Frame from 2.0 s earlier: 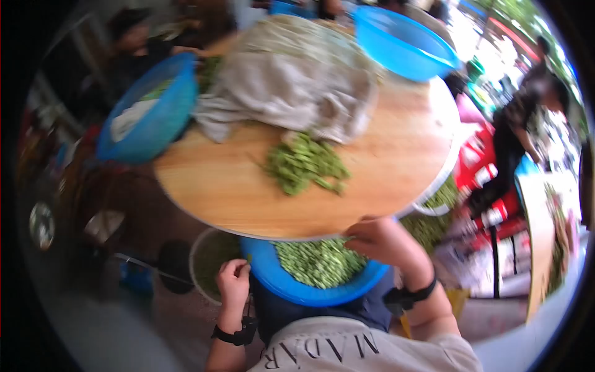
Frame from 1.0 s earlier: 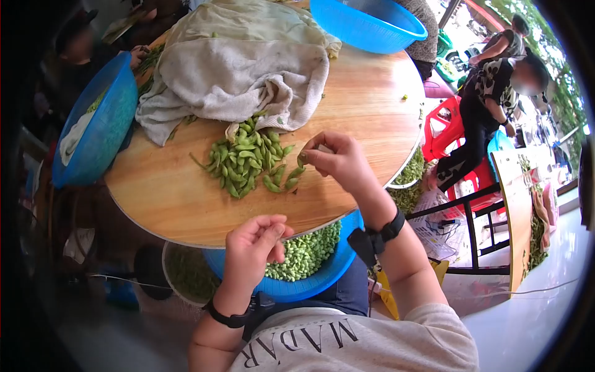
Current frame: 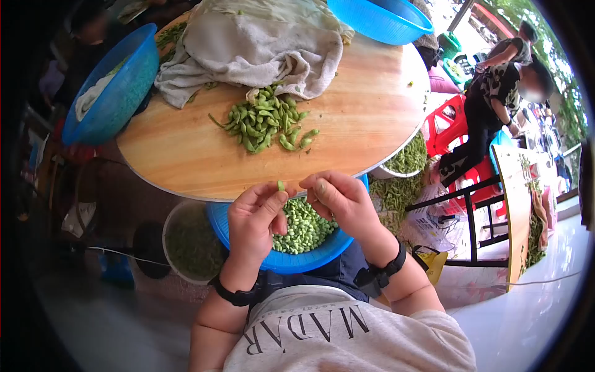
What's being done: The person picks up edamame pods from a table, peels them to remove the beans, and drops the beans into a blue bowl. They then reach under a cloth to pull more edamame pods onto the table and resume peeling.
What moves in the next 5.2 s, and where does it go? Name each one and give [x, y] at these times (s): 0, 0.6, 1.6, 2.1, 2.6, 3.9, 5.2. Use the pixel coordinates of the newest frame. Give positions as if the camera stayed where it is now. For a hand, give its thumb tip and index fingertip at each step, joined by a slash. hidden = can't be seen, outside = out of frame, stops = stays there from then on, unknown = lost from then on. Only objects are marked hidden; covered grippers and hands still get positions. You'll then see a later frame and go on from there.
green edamame pod: [281, 187] [284, 214] [280, 231] [283, 251] hidden hidden hidden
green edamame pod: hidden hidden hidden hidden [303, 139] [307, 214] [297, 233]
left hand: [280, 193]/[284, 187] [287, 219]/[285, 217] [272, 228]/[280, 230] [280, 246]/[284, 255] [194, 249]/[183, 239] [301, 224]/[299, 218] [292, 234]/[294, 236]
right hand: [318, 178]/[306, 190] [286, 206]/[288, 218] [284, 231]/[292, 240] [286, 255]/[288, 245] [305, 146]/[312, 142] [323, 202]/[311, 224] [306, 239]/[303, 227]

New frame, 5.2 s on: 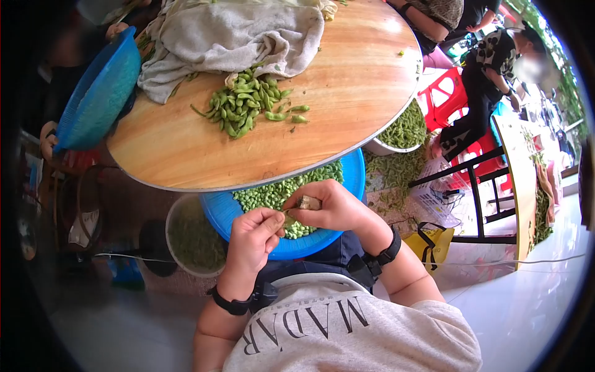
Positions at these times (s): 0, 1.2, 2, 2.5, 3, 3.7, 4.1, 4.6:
green edamame pod: [299, 108] [289, 190] [277, 208] [279, 205] [283, 210] [284, 228] [189, 231] hidden
green edamame pod: [299, 119] [299, 119] [299, 119] [299, 119] [299, 119] [299, 119] [299, 119] [285, 163]
left hand: [279, 216]/[283, 219] [287, 199]/[285, 188] [280, 215]/[277, 210] [279, 209]/[277, 206] [275, 206]/[281, 209] [282, 229]/[287, 233] [184, 236]/[181, 227] [283, 168]/[278, 154]
right hand: [295, 221]/[291, 209] [305, 170]/[295, 197] [280, 199]/[281, 216] [283, 198]/[290, 213] [290, 211]/[296, 217] [289, 229]/[289, 222] [307, 126]/[308, 114] [287, 155]/[290, 153]

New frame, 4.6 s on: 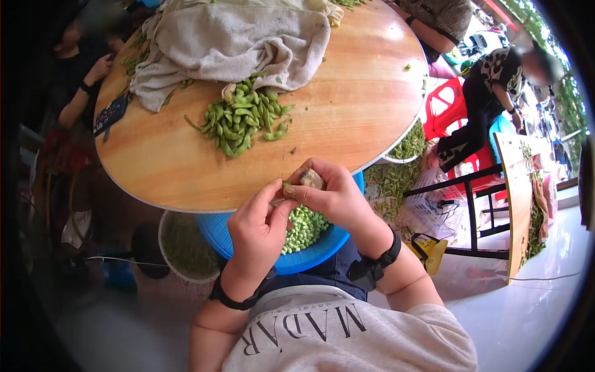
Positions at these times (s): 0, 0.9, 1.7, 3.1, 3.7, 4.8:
green edamame pod: [286, 188] [276, 228] [275, 217] [275, 231] hidden hidden
green edamame pod: [275, 135] [275, 135] [275, 135] [275, 135] [275, 135] [284, 213]
left hand: [286, 199]/[280, 184] [272, 238]/[275, 235] [278, 224]/[285, 229] [263, 237]/[268, 238] [186, 260]/[171, 243] [281, 231]/[279, 216]
right hand: [290, 187]/[293, 184] [279, 226]/[277, 239] [285, 225]/[292, 227] [273, 254]/[274, 238] [283, 160]/[289, 154] [291, 202]/[286, 223]

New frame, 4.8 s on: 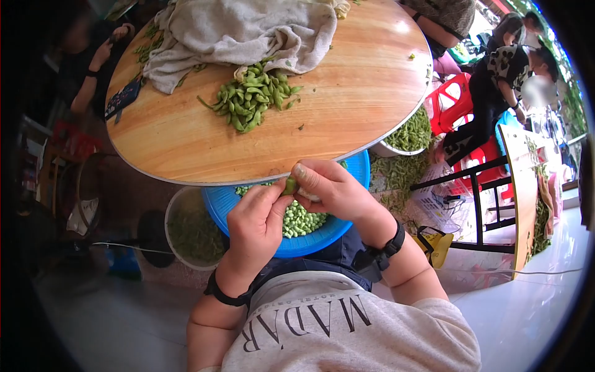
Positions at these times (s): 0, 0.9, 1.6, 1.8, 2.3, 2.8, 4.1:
green edamame pod: [290, 186] [283, 199] [279, 216] [273, 215] [285, 211] [203, 224] hidden
green edamame pod: hidden hidden hidden hidden hidden [296, 88] [302, 211]
left hand: [287, 197]/[285, 181] [274, 199]/[281, 205] [289, 223]/[289, 232] [285, 217]/[287, 218] [287, 216]/[286, 206] [203, 226]/[200, 219] [308, 208]/[304, 199]
right hand: [297, 165]/[292, 190] [295, 200]/[292, 205] [295, 219]/[295, 211] [312, 205]/[313, 199] [299, 220]/[299, 213] [305, 89]/[303, 85] [314, 202]/[313, 223]

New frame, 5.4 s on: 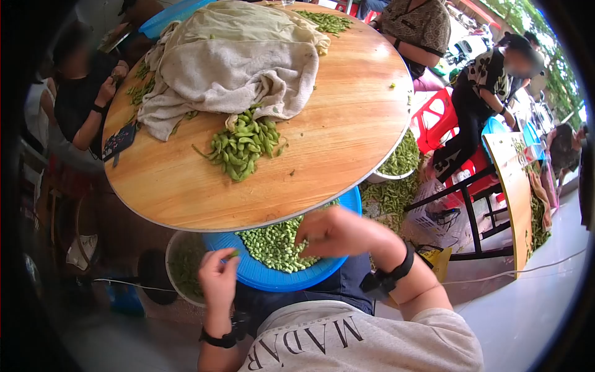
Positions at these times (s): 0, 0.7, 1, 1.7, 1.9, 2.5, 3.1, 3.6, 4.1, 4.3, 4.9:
green edamame pod: hidden [277, 167] [284, 217] [291, 238] [290, 239] [290, 238] [290, 251] [281, 252] [280, 255] [265, 267] hidden
left hand: [235, 260]/[230, 251] [249, 210]/[246, 196] [266, 214]/[269, 209] [287, 247]/[285, 243] [287, 248]/[285, 245] [280, 239]/[288, 244] [285, 254]/[288, 259] [277, 253]/[275, 261] [276, 255]/[274, 265] [259, 267]/[254, 273] [179, 184]/[181, 169]
right hand: [306, 255]/[304, 246] [294, 165]/[297, 167] [308, 215]/[304, 209] [299, 226]/[297, 243] [295, 226]/[297, 242] [296, 233]/[298, 243] [296, 249]/[298, 237] [289, 253]/[289, 242] [282, 260]/[287, 256] [295, 263]/[294, 254] [263, 106]/[262, 105]

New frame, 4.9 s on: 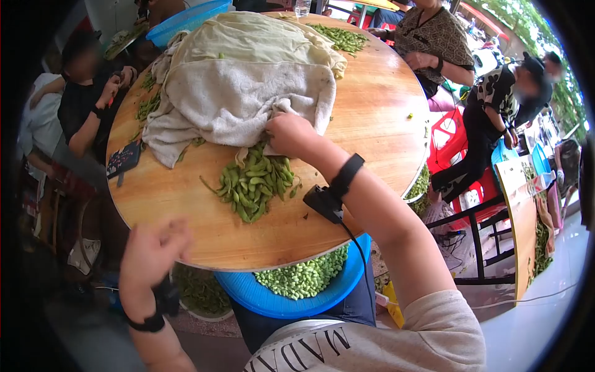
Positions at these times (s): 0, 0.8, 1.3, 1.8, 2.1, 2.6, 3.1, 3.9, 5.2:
grey towel: [244, 100] [250, 91] [249, 93] [246, 88] [246, 86] [245, 92] stops
pile of edamame pods: [257, 183] [257, 183] [257, 183] [257, 183] [257, 183] [255, 182] [258, 199] stops
green edamame pod: hidden hidden hidden hidden hidden hidden [222, 135] [220, 156] [303, 314]
left hand: [188, 239]/[188, 220] [218, 109]/[220, 89] [226, 132]/[237, 118] [243, 114]/[244, 106] [250, 116]/[251, 111] [244, 155]/[256, 143] [207, 157]/[214, 142] [212, 151]/[212, 153] [301, 317]/[301, 309]
right hand: [276, 138]/[275, 136] [324, 103]/[321, 92] [298, 154]/[287, 149] [309, 94]/[311, 88] [308, 102]/[311, 97] [278, 156]/[274, 149] [312, 169]/[306, 158] [342, 225]/[338, 220] [306, 303]/[306, 316]

